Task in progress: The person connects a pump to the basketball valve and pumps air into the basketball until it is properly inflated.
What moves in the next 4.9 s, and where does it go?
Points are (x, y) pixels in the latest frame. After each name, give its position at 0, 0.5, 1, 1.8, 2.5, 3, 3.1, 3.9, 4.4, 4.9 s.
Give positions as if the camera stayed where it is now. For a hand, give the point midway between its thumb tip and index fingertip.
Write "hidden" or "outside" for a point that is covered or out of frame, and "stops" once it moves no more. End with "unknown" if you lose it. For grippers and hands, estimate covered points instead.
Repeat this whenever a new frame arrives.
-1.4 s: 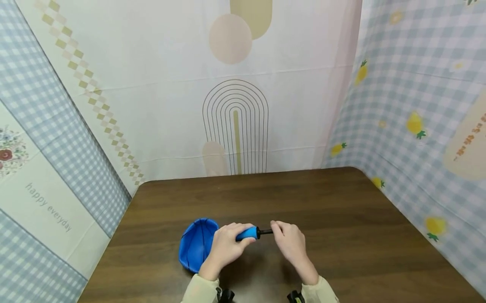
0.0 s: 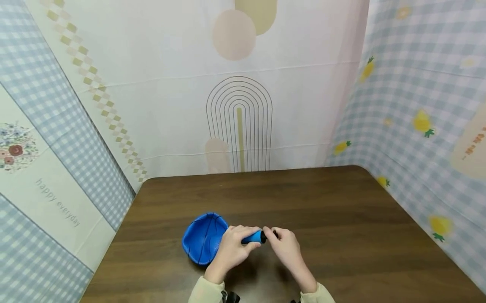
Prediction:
blue deflated basketball: (204, 238) (198, 236) (199, 238) (201, 238) (195, 237) (198, 234) (194, 233) (203, 231) (211, 233) (202, 230)
blue and black hand pump: (256, 237) (248, 231) (249, 234) (253, 229) (244, 227) (247, 231) (243, 228) (251, 233) (261, 234) (248, 226)
left hand: (263, 236) (255, 231) (258, 232) (260, 227) (253, 227) (255, 230) (250, 227) (259, 232) (269, 233) (256, 224)
right hand: (271, 235) (279, 233) (283, 233) (290, 229) (290, 229) (278, 234) (284, 232) (280, 237) (283, 233) (296, 230)

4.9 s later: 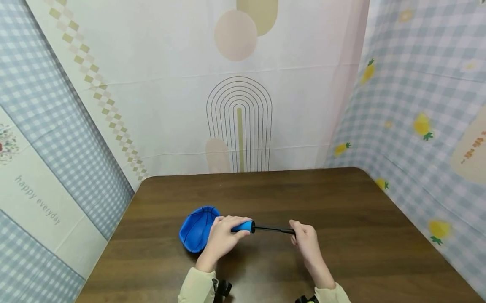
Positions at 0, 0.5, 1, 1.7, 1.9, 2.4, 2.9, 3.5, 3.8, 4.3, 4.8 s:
blue deflated basketball: (199, 229) (203, 232) (209, 236) (206, 235) (205, 235) (201, 231) (200, 232) (202, 235) (197, 232) (204, 235) (205, 234)
blue and black hand pump: (245, 226) (252, 231) (260, 231) (255, 231) (253, 236) (249, 227) (245, 226) (251, 234) (240, 227) (252, 237) (251, 234)
left hand: (254, 225) (259, 229) (268, 229) (263, 230) (262, 234) (259, 226) (254, 227) (258, 232) (249, 226) (259, 235) (259, 232)
right hand: (294, 231) (276, 232) (281, 229) (284, 232) (276, 236) (294, 231) (285, 230) (274, 234) (290, 232) (275, 236) (274, 232)

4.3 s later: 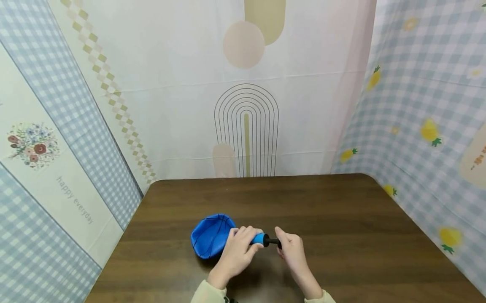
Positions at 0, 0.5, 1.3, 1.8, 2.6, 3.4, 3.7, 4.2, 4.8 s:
blue deflated basketball: (212, 237) (213, 236) (216, 230) (212, 227) (217, 227) (216, 227) (209, 231) stops
blue and black hand pump: (259, 239) (258, 236) (260, 232) (251, 217) (263, 223) (260, 220) (250, 224) (250, 225) (256, 230)
left hand: (266, 237) (266, 234) (267, 230) (258, 215) (269, 221) (267, 219) (260, 223) (259, 224) (263, 229)

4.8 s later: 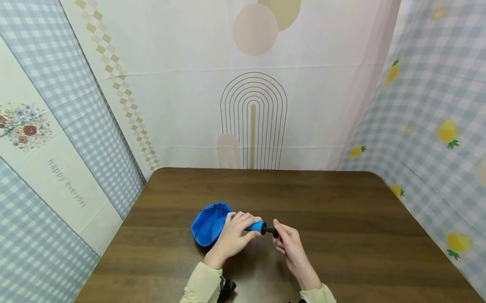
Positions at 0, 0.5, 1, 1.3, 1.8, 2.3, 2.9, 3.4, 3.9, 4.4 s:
blue and black hand pump: (257, 226) (258, 226) (252, 222) (258, 227) (255, 224) (251, 222) (257, 223) (259, 219) (254, 214) (256, 213)
left hand: (264, 226) (265, 226) (262, 223) (266, 227) (264, 224) (262, 223) (265, 223) (266, 220) (263, 214) (264, 214)
right hand: (280, 230) (285, 231) (295, 231) (283, 232) (289, 230) (295, 231) (295, 231) (282, 226) (297, 223) (297, 223)

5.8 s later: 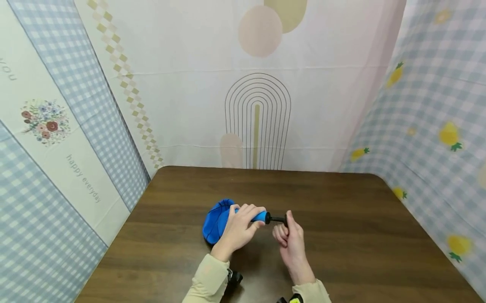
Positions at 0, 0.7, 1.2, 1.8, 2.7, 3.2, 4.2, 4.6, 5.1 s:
right hand: (292, 223) (291, 224) (288, 224) (296, 223) (282, 231) (288, 232) (286, 233) (297, 231) (290, 233)

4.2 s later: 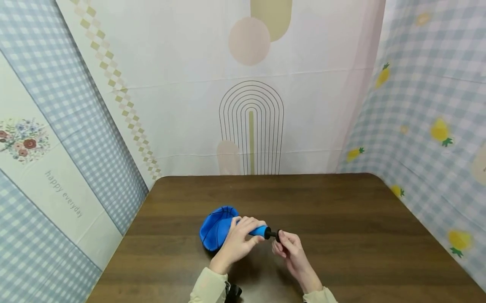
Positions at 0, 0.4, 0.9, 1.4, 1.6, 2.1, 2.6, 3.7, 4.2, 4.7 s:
blue deflated basketball: (218, 228) (212, 227) (214, 226) (215, 232) (216, 231) (217, 226) (216, 224) (218, 224) (217, 222) (227, 222)
blue and black hand pump: (260, 231) (248, 223) (252, 224) (258, 233) (260, 234) (253, 224) (252, 223) (255, 223) (250, 220) (258, 226)
left hand: (267, 230) (258, 224) (260, 225) (265, 233) (268, 234) (262, 225) (260, 222) (264, 224) (259, 221) (266, 226)
right hand: (284, 240) (294, 238) (287, 240) (282, 243) (283, 245) (289, 239) (291, 240) (287, 240) (292, 239) (277, 236)

